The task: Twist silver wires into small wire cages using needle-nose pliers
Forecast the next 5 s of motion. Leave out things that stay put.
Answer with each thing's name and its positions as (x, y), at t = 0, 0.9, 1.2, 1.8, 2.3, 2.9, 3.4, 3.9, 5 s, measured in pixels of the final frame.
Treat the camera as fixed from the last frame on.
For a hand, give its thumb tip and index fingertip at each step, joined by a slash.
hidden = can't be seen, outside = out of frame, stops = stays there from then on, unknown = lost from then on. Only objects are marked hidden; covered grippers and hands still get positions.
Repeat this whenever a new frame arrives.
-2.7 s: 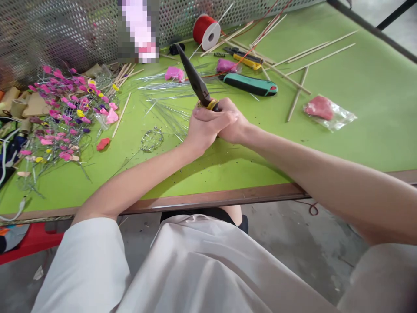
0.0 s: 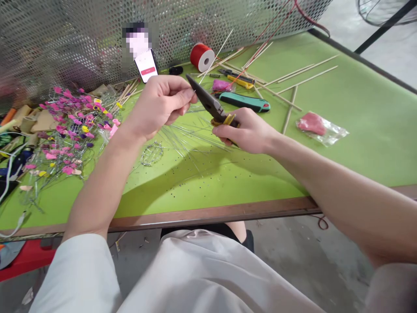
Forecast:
thin silver wire strands: (212, 65) (209, 68) (201, 99) (207, 110) (194, 90) (200, 98) (208, 103) (200, 88) (186, 102)
left hand: (196, 94)/(197, 105) (193, 104)/(196, 114) (198, 98)/(198, 113) (209, 101)/(198, 120) (184, 84)/(181, 99) (196, 96)/(192, 108) (206, 105)/(204, 118) (201, 85)/(200, 107) (182, 98)/(181, 113)
right hand: (213, 132)/(224, 139) (219, 126)/(232, 129) (221, 126)/(232, 129) (220, 127)/(234, 128) (221, 127)/(232, 131) (218, 129)/(228, 133) (219, 130)/(230, 133) (220, 128)/(232, 131) (218, 133)/(227, 135)

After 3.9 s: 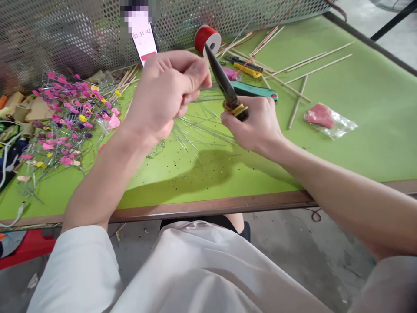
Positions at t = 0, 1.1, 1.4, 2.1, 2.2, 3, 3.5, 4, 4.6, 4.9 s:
needle-nose pliers with yellow and black handles: (232, 100) (228, 103) (228, 110) (222, 124) (221, 120) (227, 122) stops
thin silver wire strands: (208, 70) (191, 88) (162, 113) (195, 72) (183, 73) (133, 165) (130, 162) (133, 161) (130, 170) (143, 159)
left hand: (209, 68)/(209, 90) (187, 83)/(186, 100) (161, 119)/(158, 119) (199, 68)/(202, 79) (180, 42)/(186, 51) (130, 166)/(133, 169) (131, 164)/(131, 160) (128, 169)/(134, 164) (124, 173)/(129, 179) (140, 158)/(143, 161)
right hand: (225, 118)/(238, 121) (222, 123)/(233, 125) (227, 123)/(235, 125) (218, 132)/(230, 132) (220, 129)/(229, 133) (227, 132)/(237, 127) (226, 132)/(237, 128) (224, 133)/(236, 129) stops

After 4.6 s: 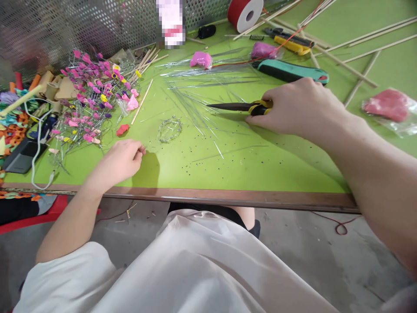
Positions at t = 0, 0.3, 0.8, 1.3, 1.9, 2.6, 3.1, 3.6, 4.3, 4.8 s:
thin silver wire strands: (143, 150) (158, 140) (174, 94) (148, 106) (149, 122) (146, 103) (165, 106) (170, 98) (199, 77) (142, 118)
left hand: (139, 153)/(142, 160) (155, 137)/(158, 142) (175, 89)/(177, 84) (155, 110)/(155, 110) (147, 129)/(150, 126) (146, 105)/(151, 100) (164, 109)/(168, 101) (162, 115)/(171, 106) (195, 77)/(209, 71) (148, 116)/(149, 116)
right hand: (247, 118)/(264, 114) (247, 116)/(263, 113) (245, 115)/(259, 114) (244, 118)/(263, 115) (243, 119)/(264, 116) (244, 119)/(266, 114) (244, 119)/(264, 114) (243, 119)/(263, 114) (241, 120)/(254, 114) (244, 120)/(259, 112)

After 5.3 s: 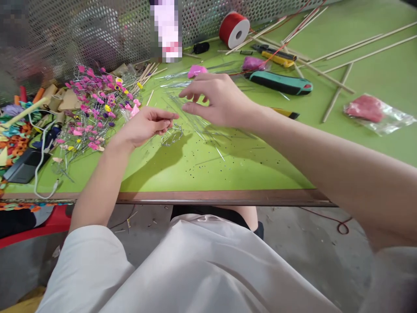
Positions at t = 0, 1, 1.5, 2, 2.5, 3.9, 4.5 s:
thin silver wire strands: (171, 123) (180, 112) (183, 117) (182, 110) (180, 111) stops
left hand: (171, 125)/(181, 119) (177, 120)/(184, 113) (184, 124)/(185, 117) (178, 121)/(184, 113) (179, 120)/(184, 111) (177, 120)/(183, 111) (180, 116)/(183, 111)
right hand: (184, 106)/(180, 106) (179, 110)/(187, 107) (179, 119)/(188, 108) (174, 109)/(190, 103) (175, 109)/(187, 105) (175, 108)/(185, 107) (185, 104)/(184, 108)

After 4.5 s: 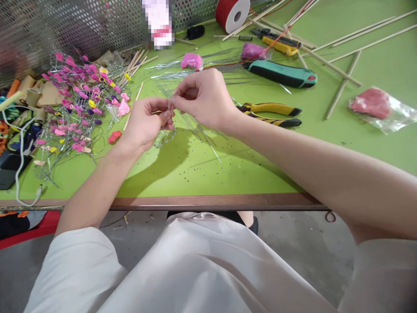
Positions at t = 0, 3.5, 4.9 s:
thin silver wire strands: (169, 107) hidden (179, 82)
right hand: (176, 101)/(175, 106) (171, 102)/(174, 102) (172, 75)/(188, 78)

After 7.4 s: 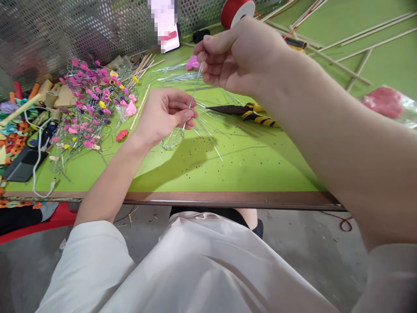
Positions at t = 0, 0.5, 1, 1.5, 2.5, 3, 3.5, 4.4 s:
thin silver wire strands: (192, 97) (194, 88) (192, 95) (197, 89) (196, 96) (195, 98) (192, 94) (191, 95)
left hand: (198, 113)/(194, 106) (194, 111)/(194, 107) (193, 112)/(194, 108) (195, 121)/(196, 118) (189, 125)/(193, 126) (182, 131)/(189, 135) (183, 124)/(191, 126) unknown
right hand: (202, 51)/(202, 49) (199, 48)/(197, 58) (189, 53)/(195, 64) (191, 60)/(200, 59) (202, 73)/(213, 75) (203, 74)/(212, 81) (198, 73)/(198, 77) (183, 84)/(193, 86)

